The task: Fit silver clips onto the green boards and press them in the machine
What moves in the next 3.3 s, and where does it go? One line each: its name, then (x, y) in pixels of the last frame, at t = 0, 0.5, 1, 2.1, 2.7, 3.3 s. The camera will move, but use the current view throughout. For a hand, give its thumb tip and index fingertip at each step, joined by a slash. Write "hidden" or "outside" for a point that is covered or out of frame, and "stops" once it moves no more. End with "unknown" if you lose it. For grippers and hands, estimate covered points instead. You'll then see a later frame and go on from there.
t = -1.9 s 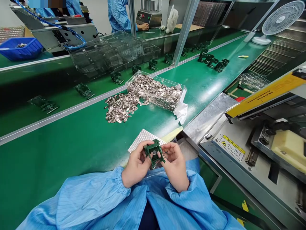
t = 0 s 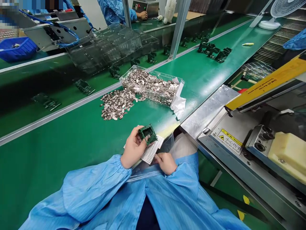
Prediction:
green board: (148, 134) (148, 137) (151, 141) (154, 144) (158, 147) outside
sheet of small silver pieces: (151, 149) (136, 142) stops
left hand: (150, 136)/(145, 129) (148, 140)/(146, 130) (148, 144)/(148, 134) (151, 147)/(152, 136) (156, 149)/(158, 137) (294, 177)/outside
right hand: (153, 154)/(156, 163) (161, 143)/(158, 143) (153, 140)/(155, 146) (155, 142)/(162, 140) (166, 154)/(166, 136) outside

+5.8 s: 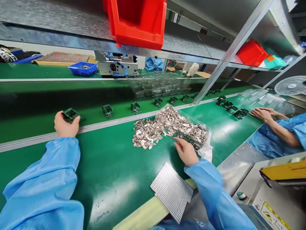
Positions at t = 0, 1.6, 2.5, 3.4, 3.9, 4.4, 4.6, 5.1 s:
green board: hidden (83, 154) (163, 179) (174, 194) (172, 194) (175, 205) (180, 214) (191, 187)
left hand: (79, 118)/(62, 112) (86, 159)/(76, 145) (172, 194)/(161, 169) (172, 197)/(171, 183) (171, 195)/(169, 183) (174, 205)/(173, 191) (178, 215)/(179, 200) (197, 192)/(188, 177)
right hand: (176, 143)/(173, 139) (172, 163)/(171, 163) (190, 194)/(186, 193) (178, 196)/(178, 200) (176, 195)/(177, 198) (179, 204)/(185, 209) (187, 214)/(190, 215) (188, 202)/(181, 209)

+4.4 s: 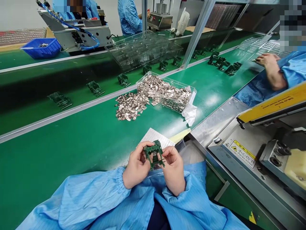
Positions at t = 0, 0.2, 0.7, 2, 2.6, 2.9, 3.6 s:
green board: (154, 155) (157, 161) (170, 141) (169, 140) (171, 142) (175, 147) outside
sheet of small silver pieces: (155, 138) (155, 138) (154, 148) (152, 144) stops
left hand: (154, 156)/(153, 146) (157, 161)/(157, 151) (174, 144)/(168, 134) (168, 143)/(167, 134) (168, 145)/(169, 137) (173, 148)/(172, 139) outside
right hand: (157, 154)/(163, 157) (162, 159)/(167, 160) (170, 153)/(166, 159) (173, 143)/(171, 145) (171, 141)/(176, 145) (177, 156)/(184, 135) outside

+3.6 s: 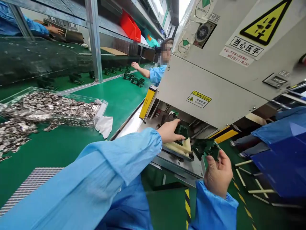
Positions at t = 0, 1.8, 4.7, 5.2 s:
green board: (181, 130) outside hidden hidden
left hand: (185, 140)/(182, 121) outside unknown

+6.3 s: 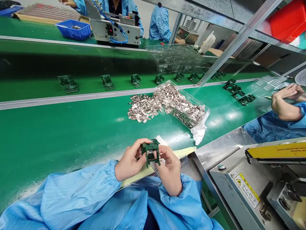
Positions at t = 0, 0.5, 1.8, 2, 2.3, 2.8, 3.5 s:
green board: (151, 153) (150, 153) (171, 150) (170, 149) (169, 147) (173, 153) (191, 180)
sheet of small silver pieces: (159, 157) (159, 157) (165, 167) (164, 166) (166, 166) (156, 152) (156, 152)
left hand: (150, 153)/(151, 144) (148, 154)/(151, 144) (170, 154)/(171, 144) (170, 152)/(170, 142) (169, 151)/(167, 140) (170, 155)/(172, 145) (183, 178)/(190, 165)
right hand: (155, 153)/(153, 154) (152, 154)/(156, 155) (174, 165)/(167, 169) (167, 167)/(163, 175) (178, 169)/(175, 169) (174, 155)/(171, 157) (189, 195)/(204, 168)

